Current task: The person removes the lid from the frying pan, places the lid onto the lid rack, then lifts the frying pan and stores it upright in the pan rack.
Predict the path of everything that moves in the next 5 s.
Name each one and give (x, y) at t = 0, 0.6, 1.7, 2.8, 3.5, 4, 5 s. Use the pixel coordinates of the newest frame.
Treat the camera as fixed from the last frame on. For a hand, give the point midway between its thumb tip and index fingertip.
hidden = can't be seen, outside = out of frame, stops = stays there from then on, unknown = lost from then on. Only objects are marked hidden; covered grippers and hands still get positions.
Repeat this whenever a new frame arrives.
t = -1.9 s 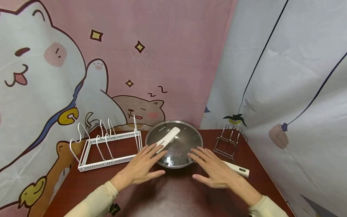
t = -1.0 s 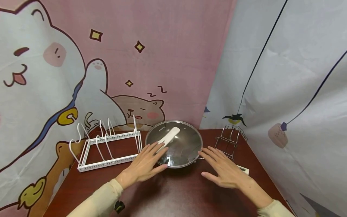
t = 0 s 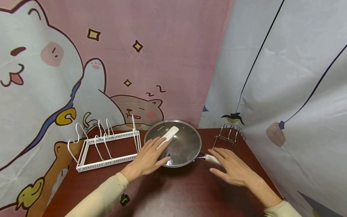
left hand: (173, 150) (172, 145) (173, 138) (174, 136) (173, 136) stops
right hand: (214, 160) (218, 160) (222, 160) (223, 167) stops

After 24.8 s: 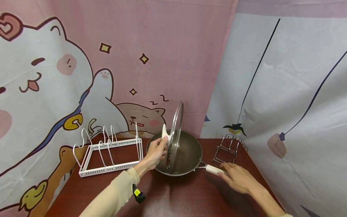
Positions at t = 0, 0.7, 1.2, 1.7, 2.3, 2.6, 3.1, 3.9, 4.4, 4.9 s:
glass lid with white handle: (174, 136) (175, 136) (177, 137) (177, 137) (177, 138) (178, 138) (179, 139) (179, 139) (180, 139) (184, 137)
left hand: (171, 141) (172, 141) (173, 142) (174, 142) (174, 143) (175, 143) (175, 144) (176, 144) (178, 144) (180, 142)
right hand: (223, 171) (229, 159) (235, 155) (240, 152) (243, 151) (243, 151) (243, 150) (240, 152) stops

